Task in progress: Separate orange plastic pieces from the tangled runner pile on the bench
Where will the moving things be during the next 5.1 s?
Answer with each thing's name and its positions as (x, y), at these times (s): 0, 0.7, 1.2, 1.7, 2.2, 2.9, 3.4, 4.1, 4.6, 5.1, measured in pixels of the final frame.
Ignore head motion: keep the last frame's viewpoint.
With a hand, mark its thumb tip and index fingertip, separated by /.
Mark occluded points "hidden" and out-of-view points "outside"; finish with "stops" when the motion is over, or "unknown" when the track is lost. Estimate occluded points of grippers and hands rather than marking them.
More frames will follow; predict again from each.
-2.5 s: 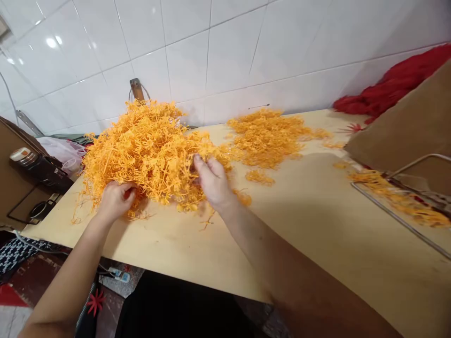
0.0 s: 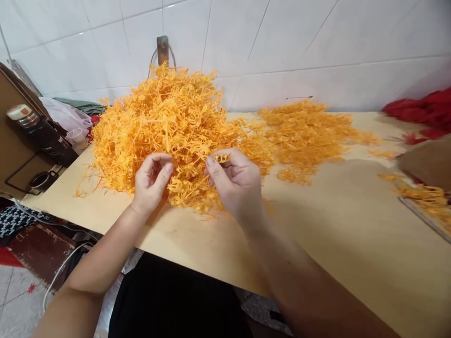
orange plastic runner sprig with flower pieces: (185, 183) (190, 186) (182, 192) (191, 195) (202, 206) (208, 209) (212, 212) (211, 216) (218, 217) (213, 221)
left hand: (173, 165)/(171, 161) (200, 156)/(198, 165) (187, 162)/(189, 171) (184, 161)/(183, 168) (213, 191)/(208, 199) (224, 199)/(205, 205) (224, 204)/(217, 213) (225, 202)/(217, 211) (233, 204)/(224, 214) (239, 210)/(216, 214)
right hand: (206, 162)/(208, 170) (193, 177)/(194, 188) (183, 191)/(190, 202) (143, 265)/(161, 270) (228, 181)/(238, 183) (356, 141)/(355, 187) (277, 174)/(264, 181) (374, 157)/(361, 172) (252, 190)/(265, 211) (274, 195)/(262, 180)

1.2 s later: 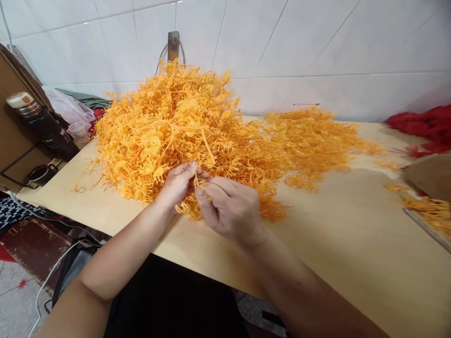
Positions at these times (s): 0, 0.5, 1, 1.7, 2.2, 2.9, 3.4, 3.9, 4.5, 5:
orange plastic runner sprig with flower pieces: (192, 192) (199, 196) (214, 209) (219, 212) (222, 215) (221, 219) (228, 221) (222, 225) (223, 228) (224, 228)
left hand: (196, 162)/(199, 171) (192, 161)/(192, 168) (227, 193)/(219, 202) (238, 202)/(215, 207) (235, 208)/(227, 216) (236, 205)/(227, 214) (244, 207)/(234, 217) (251, 214)/(225, 218) (245, 227)/(240, 227) (250, 208)/(242, 224)
right hand: (196, 192)/(200, 203) (152, 269)/(171, 275) (243, 184)/(253, 186) (388, 149)/(381, 196) (296, 179)/(279, 185) (401, 166)/(384, 181) (266, 195)/(279, 217) (292, 201)/(277, 185) (239, 206)/(241, 209) (277, 169)/(285, 176)

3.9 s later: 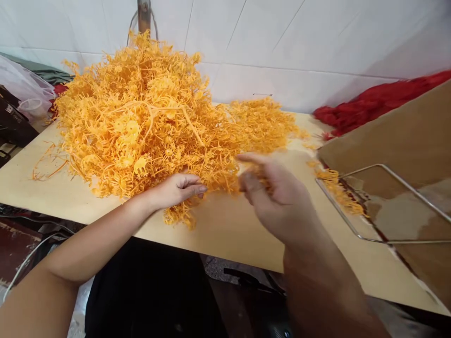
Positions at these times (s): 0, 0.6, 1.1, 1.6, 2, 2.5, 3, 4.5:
left hand: (211, 190)/(191, 196) (207, 202)/(204, 203) (211, 185)/(205, 199) (211, 192)/(197, 192) (210, 199)/(199, 201) (209, 200)/(190, 206) (208, 194)/(194, 203) (209, 194)/(195, 201)
right hand: (241, 175)/(232, 162) (202, 184)/(205, 187) (232, 149)/(238, 155) (234, 185)/(229, 188) (205, 184)/(209, 195) (304, 144)/(306, 162) (274, 109)/(292, 102) (291, 146)/(305, 130)

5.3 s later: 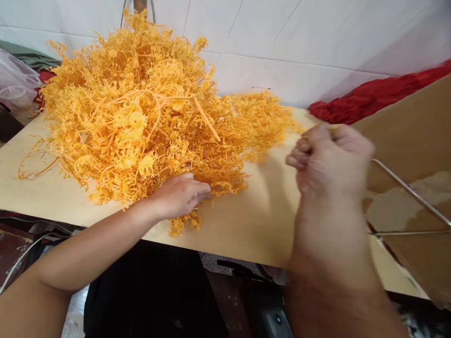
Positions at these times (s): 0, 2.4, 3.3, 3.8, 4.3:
orange plastic runner sprig with flower pieces: (192, 208) (195, 190) (192, 203) (212, 179) (267, 107)
left hand: (207, 196)/(200, 202) (207, 171)/(210, 161) (207, 186)/(210, 186) (231, 152)/(218, 147) unknown
right hand: (289, 127)/(298, 145) (294, 139)/(285, 129) (277, 130)/(287, 138) (295, 133)/(295, 121) (224, 171)/(224, 165)

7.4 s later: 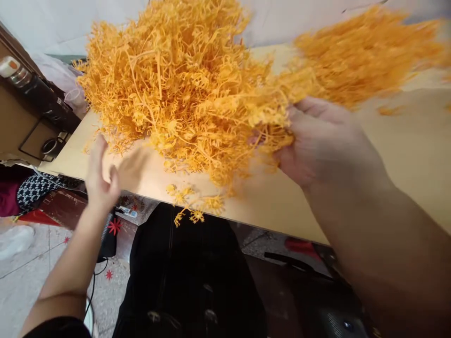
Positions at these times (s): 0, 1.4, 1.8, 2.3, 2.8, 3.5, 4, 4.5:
tangled pile of orange plastic runners: (180, 84) (178, 71) (166, 75) (168, 62) stops
long branched orange plastic runner: (271, 117) (353, 88) (310, 157) (312, 190) (281, 163) (270, 160) (244, 171) (244, 172)
right hand: (267, 106)/(274, 111) (380, 88)/(374, 94) (302, 167)/(313, 157) (302, 190)/(299, 185) (293, 168)/(282, 173) (293, 154)/(295, 170) (379, 120)/(381, 128) (375, 86)/(386, 114)

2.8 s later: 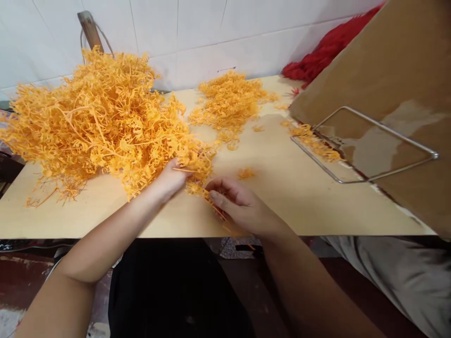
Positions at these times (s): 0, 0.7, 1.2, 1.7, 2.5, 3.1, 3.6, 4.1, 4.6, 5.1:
long branched orange plastic runner: (204, 186) (199, 184) (186, 195) (186, 195) (189, 193) (187, 190) (186, 190) (187, 190) (188, 191) (184, 187)
left hand: (209, 168)/(206, 158) (195, 157)/(190, 164) (192, 166)/(195, 175) (198, 169)/(202, 172) (200, 162)/(201, 160) (192, 160)/(186, 170) (189, 159)/(195, 158) (190, 159)/(200, 158) (198, 163)/(196, 165) (191, 159)/(187, 166)
right hand: (209, 192)/(208, 194) (212, 176)/(218, 187) (245, 149)/(248, 153) (233, 132)/(244, 147) (205, 182)/(198, 178) (208, 150)/(217, 166) (209, 159)/(209, 171) (206, 166)/(205, 163) (203, 153)/(206, 159) (211, 146)/(215, 152)

